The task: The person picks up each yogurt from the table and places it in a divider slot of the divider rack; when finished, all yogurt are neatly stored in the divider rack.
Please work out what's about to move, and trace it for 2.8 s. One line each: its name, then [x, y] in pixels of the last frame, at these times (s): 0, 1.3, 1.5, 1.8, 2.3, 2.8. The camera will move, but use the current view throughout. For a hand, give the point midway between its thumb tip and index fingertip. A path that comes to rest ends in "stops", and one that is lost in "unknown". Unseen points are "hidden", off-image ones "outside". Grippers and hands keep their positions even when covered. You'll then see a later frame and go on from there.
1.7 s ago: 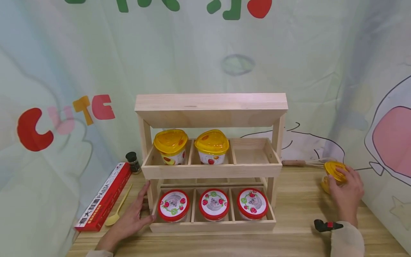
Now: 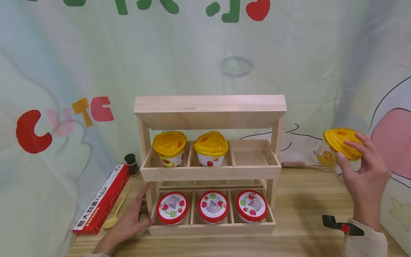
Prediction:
yogurt cup with yellow lid: [339, 147] [289, 135] [275, 138] [263, 141] [256, 147] [256, 147]
right hand: [333, 146] [287, 142] [273, 144] [259, 146] [252, 149] [253, 148]

